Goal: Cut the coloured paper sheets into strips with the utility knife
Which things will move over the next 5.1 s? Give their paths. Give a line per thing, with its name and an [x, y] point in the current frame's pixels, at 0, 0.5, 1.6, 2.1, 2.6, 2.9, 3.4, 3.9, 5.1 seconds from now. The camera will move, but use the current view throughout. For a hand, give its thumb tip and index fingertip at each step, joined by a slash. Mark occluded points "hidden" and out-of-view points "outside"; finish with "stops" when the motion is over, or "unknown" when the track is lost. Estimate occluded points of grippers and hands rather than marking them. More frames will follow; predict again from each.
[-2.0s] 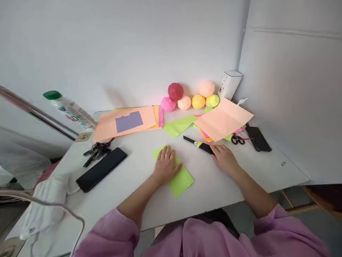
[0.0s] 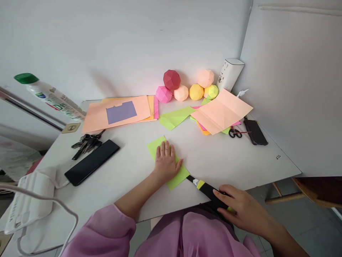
black and green utility knife: [207, 189] [209, 186] [204, 178] [204, 174] [205, 175] [202, 172] [203, 170] [200, 164] [205, 160]
right hand: [223, 204]/[213, 193] [224, 200]/[214, 191] [220, 189]/[210, 181] [218, 183]/[209, 175] [220, 184]/[211, 176] [215, 181]/[206, 173] [216, 178]/[207, 172] [213, 171]/[204, 165] [218, 165]/[209, 160]

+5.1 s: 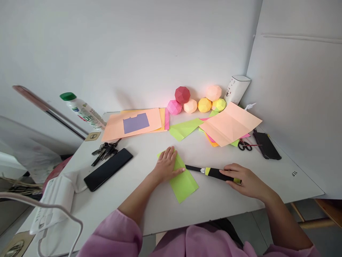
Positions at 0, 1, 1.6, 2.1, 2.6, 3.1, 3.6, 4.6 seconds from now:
black and green utility knife: [214, 173] [233, 197] [215, 181] [195, 165] [192, 157] [190, 152] [189, 152] [194, 154]
right hand: [228, 179]/[218, 174] [247, 202]/[235, 193] [227, 184]/[218, 177] [208, 171]/[201, 165] [207, 168]/[201, 163] [204, 165]/[197, 159] [202, 163]/[195, 158] [200, 163]/[195, 157]

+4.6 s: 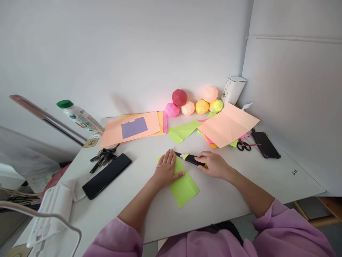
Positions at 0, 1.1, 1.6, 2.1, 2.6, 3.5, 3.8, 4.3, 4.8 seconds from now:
black and green utility knife: [191, 158] [192, 160] [211, 156] [220, 161] stops
green paper sheet: [179, 181] [180, 181] [178, 178] [175, 178] [158, 150] [153, 145] [155, 150] [165, 156] [166, 165]
green paper piece: hidden hidden hidden [188, 201] [181, 189] [180, 161] [189, 111] [183, 132] [183, 133]
left hand: [185, 172]/[176, 154] [185, 172]/[176, 154] [171, 159]/[165, 152] [171, 160]/[165, 157] [145, 145]/[142, 144] [140, 143]/[140, 140] [143, 144]/[145, 141] [150, 150]/[154, 149] [157, 151]/[159, 150]
right hand: [200, 166]/[194, 159] [200, 166]/[194, 159] [222, 162]/[213, 153] [203, 171]/[198, 168] [193, 210]/[182, 188] [203, 155]/[193, 159] [207, 121]/[203, 112] [181, 139]/[182, 140] [166, 160]/[163, 156]

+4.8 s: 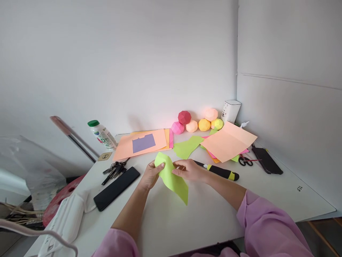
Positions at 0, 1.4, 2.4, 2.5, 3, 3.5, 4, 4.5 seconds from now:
black and green utility knife: [215, 169] [215, 169] [213, 170] [215, 173] [241, 214] [240, 213] [236, 214] [232, 217]
green paper sheet: [172, 177] [183, 193] [183, 194] [183, 194] [183, 195] [183, 196] [183, 195] [182, 192]
left hand: [164, 164]/[165, 163] [182, 180]/[180, 180] [190, 187]/[177, 171] [189, 186]/[178, 171] [190, 185]/[178, 172] [189, 185]/[177, 172] [190, 185]/[180, 173] [192, 188]/[185, 177]
right hand: [172, 172]/[169, 169] [198, 196]/[200, 199] [222, 178]/[217, 170] [227, 182]/[220, 173] [261, 228]/[245, 213] [259, 226]/[244, 212] [256, 228]/[241, 215] [255, 235]/[237, 220]

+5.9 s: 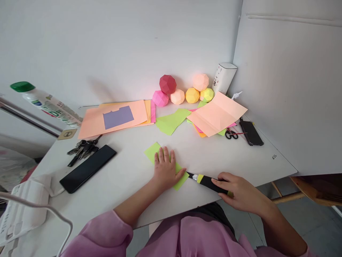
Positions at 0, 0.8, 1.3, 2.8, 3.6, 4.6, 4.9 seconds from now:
black and green utility knife: [206, 181] [204, 176] [199, 170] [190, 161] [178, 151] [173, 147] [178, 143]
right hand: [223, 191]/[211, 183] [220, 184]/[208, 176] [215, 178]/[204, 172] [202, 166]/[193, 161] [191, 158]/[183, 152] [185, 154]/[178, 147] [187, 150]/[182, 143]

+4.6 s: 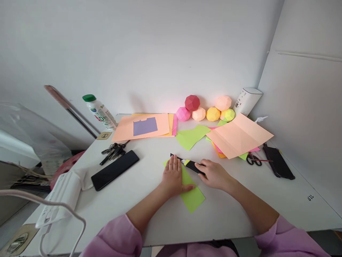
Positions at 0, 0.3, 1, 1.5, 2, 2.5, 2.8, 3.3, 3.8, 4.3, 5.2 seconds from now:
black and green utility knife: [191, 165] [195, 161] [216, 163] stops
green paper sheet: [185, 186] [185, 187] [185, 194] [195, 198] [199, 192] [177, 155] [179, 146] [188, 140] stops
narrow green paper strip: hidden hidden hidden hidden [196, 195] [196, 195] [196, 195] [195, 195] [206, 171] [259, 172] [270, 179]
left hand: [194, 185]/[179, 160] [193, 184]/[179, 160] [176, 171]/[171, 165] [184, 172]/[179, 162] [185, 169]/[177, 161] [163, 148]/[158, 149] [163, 147]/[162, 151] [177, 165]/[179, 157] [177, 165]/[179, 156] [182, 163]/[183, 152] [180, 163]/[180, 154]
right hand: [201, 173]/[195, 165] [204, 170]/[198, 161] [202, 184]/[195, 177] [195, 188]/[192, 184] [196, 184]/[195, 179] [197, 188]/[196, 184] [195, 191]/[195, 192] [192, 206]/[185, 196] [211, 175]/[201, 173] [256, 154]/[260, 154] [238, 151]/[235, 153]

